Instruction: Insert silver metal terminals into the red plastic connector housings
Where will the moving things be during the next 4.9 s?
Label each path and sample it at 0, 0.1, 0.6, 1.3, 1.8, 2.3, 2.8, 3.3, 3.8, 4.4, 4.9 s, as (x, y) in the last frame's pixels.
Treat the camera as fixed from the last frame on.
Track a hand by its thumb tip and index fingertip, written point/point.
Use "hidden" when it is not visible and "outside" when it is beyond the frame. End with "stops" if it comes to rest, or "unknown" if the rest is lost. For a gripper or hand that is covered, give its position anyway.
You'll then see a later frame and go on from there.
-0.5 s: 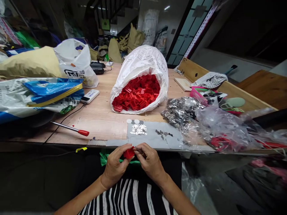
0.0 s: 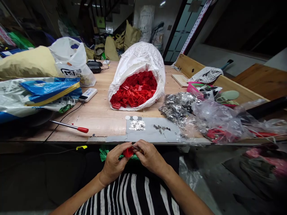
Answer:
red plastic connector housing: (128, 153) (127, 153) (126, 151) (126, 153) (127, 158) (124, 146) (122, 142) (122, 141) (124, 140) (126, 142) (126, 135)
small yellow-handled screwdriver: (138, 148) (137, 148) (141, 145) (139, 147) (139, 152) (142, 146) (147, 127) (141, 136) (136, 142) (137, 145) (139, 136)
left hand: (128, 154)/(132, 146) (128, 153)/(131, 145) (128, 153)/(129, 144) (127, 156)/(129, 147) (129, 162)/(132, 153) (125, 149)/(124, 142) (123, 145)/(122, 138) (124, 143)/(122, 135) (125, 139)/(125, 131) (128, 143)/(129, 134) (130, 140)/(130, 132)
right hand: (136, 150)/(134, 152) (134, 150)/(132, 152) (133, 148)/(136, 149) (131, 149)/(135, 149) (132, 156)/(134, 152) (135, 144)/(135, 142) (145, 129)/(145, 129) (136, 137)/(136, 139) (134, 142)/(129, 142) (133, 148)/(130, 148) (139, 139)/(134, 134)

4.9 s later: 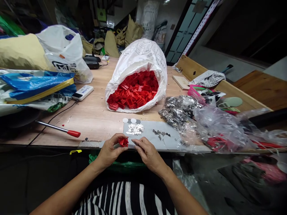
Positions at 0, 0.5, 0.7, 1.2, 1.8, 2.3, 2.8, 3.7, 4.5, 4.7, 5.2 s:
red plastic connector housing: (123, 142) (124, 140) (124, 139) (125, 139) (125, 140) (122, 142) (124, 149) (126, 152) hidden hidden hidden
small yellow-handled screwdriver: (137, 143) (134, 143) (134, 143) (134, 143) (133, 144) (135, 142) (133, 150) (135, 150) (161, 136) (160, 136) (157, 137)
left hand: (127, 148)/(127, 138) (127, 144)/(130, 133) (128, 144)/(130, 133) (127, 143)/(129, 134) (127, 144)/(129, 135) (127, 146)/(127, 138) (122, 144)/(125, 144) (124, 145)/(127, 147) (125, 162)/(126, 157) (131, 174)/(138, 170) (131, 174)/(137, 172)
right hand: (137, 146)/(131, 140) (134, 144)/(131, 143) (134, 145)/(130, 144) (134, 144)/(131, 143) (133, 145)/(130, 144) (136, 146)/(131, 142) (131, 153)/(125, 144) (134, 150)/(127, 148) (161, 138)/(161, 138) (160, 137)/(159, 137) (158, 139)/(154, 135)

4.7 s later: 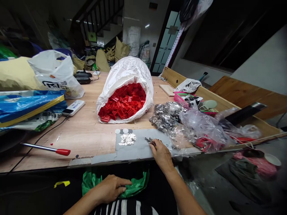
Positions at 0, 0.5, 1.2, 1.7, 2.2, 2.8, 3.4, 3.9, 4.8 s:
red plastic connector housing: hidden hidden hidden (118, 126) (121, 146) (122, 153) (122, 155) (124, 156) (123, 159)
small yellow-handled screwdriver: (152, 143) (148, 144) (150, 144) (146, 146) (149, 147) (140, 152) (137, 154) (138, 157) (134, 158)
silver metal terminal: hidden hidden hidden (144, 147) (144, 148) (131, 150) (129, 153) (130, 155) hidden
left hand: (125, 187)/(133, 182) (125, 187)/(131, 184) (125, 119)/(126, 112) (119, 127)/(118, 120) (121, 146)/(119, 144) (119, 157)/(123, 144) (120, 153)/(122, 143) (124, 159)/(127, 148) (122, 162)/(126, 150)
right hand: (151, 144)/(151, 144) (150, 146)/(146, 142) (149, 144)/(147, 145) (146, 148)/(144, 147) (148, 148)/(146, 148) (133, 151)/(132, 152) (131, 154)/(130, 156) (133, 156)/(131, 159) (132, 158)/(129, 159)

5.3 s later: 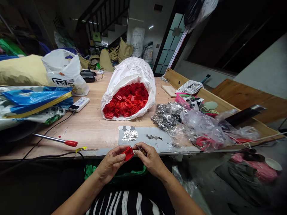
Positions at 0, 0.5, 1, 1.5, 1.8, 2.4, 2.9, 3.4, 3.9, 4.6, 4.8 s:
red plastic connector housing: (128, 154) (130, 154) (129, 156) (124, 151) (120, 148) (121, 148) (124, 153) (122, 150) (121, 147) (122, 144) (122, 144)
small yellow-handled screwdriver: (141, 150) (139, 149) (139, 152) (139, 144) (140, 133) (140, 138) (134, 147) (135, 148) (135, 148) (131, 148) (130, 148)
left hand: (125, 154)/(129, 147) (129, 156)/(132, 148) (130, 159)/(131, 152) (124, 154)/(124, 148) (122, 150)/(121, 144) (124, 152)/(123, 143) (126, 156)/(128, 147) (127, 154)/(125, 145) (125, 151)/(123, 143) (125, 149)/(127, 138) (125, 148)/(127, 139)
right hand: (134, 151)/(133, 151) (133, 152)/(137, 152) (133, 154)/(132, 148) (136, 145)/(134, 143) (140, 135)/(139, 134) (136, 138)/(135, 137) (129, 147)/(129, 146) (128, 150)/(129, 146) (134, 149)/(131, 147) (131, 149)/(128, 148) (131, 149)/(128, 149)

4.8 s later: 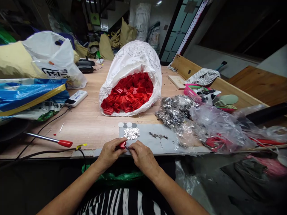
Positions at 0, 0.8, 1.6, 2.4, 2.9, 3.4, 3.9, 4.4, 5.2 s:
red plastic connector housing: (122, 145) (122, 144) (122, 145) (125, 145) (125, 145) (125, 145) (123, 147) (123, 154) (123, 171)
small yellow-handled screwdriver: (131, 149) (134, 147) (136, 145) (134, 150) (133, 147) (133, 149) (134, 148) (132, 154) (151, 142)
left hand: (125, 149)/(128, 139) (125, 150)/(127, 139) (125, 151)/(124, 141) (128, 151)/(130, 140) (128, 150)/(129, 142) (128, 151)/(129, 141) (127, 151)/(127, 144) (120, 149)/(119, 153) (128, 172)/(126, 174)
right hand: (132, 149)/(128, 150) (132, 150)/(130, 148) (134, 147)/(131, 145) (135, 150)/(131, 150) (132, 150)/(130, 150) (133, 150)/(131, 150) (135, 150)/(131, 146) (130, 158)/(125, 146) (148, 143)/(146, 141)

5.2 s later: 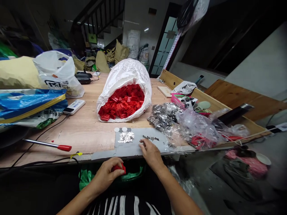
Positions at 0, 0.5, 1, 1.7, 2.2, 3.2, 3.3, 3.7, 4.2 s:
red plastic connector housing: hidden hidden hidden hidden hidden (120, 150) (120, 151) (131, 151) hidden
handful of red connector housings: hidden hidden hidden (109, 113) (110, 125) (108, 128) stops
small yellow-handled screwdriver: (143, 143) (146, 134) (146, 135) (147, 139) (148, 140) (151, 137) (151, 137) (144, 141) (148, 141)
silver metal terminal: hidden hidden hidden hidden hidden (145, 137) (144, 138) (136, 142) (140, 142)
left hand: (124, 169)/(122, 172) (120, 173)/(123, 168) (124, 109)/(120, 101) (122, 115)/(118, 108) (120, 126)/(116, 119) (124, 153)/(121, 143) (125, 154)/(121, 143) (137, 142)/(136, 146) (139, 145)/(138, 148)
right hand: (141, 144)/(139, 142) (146, 135)/(146, 136) (147, 136)/(144, 133) (146, 138)/(144, 134) (146, 137)/(145, 135) (148, 136)/(147, 136) (147, 137)/(147, 137) (140, 140)/(139, 141) (145, 140)/(145, 140)

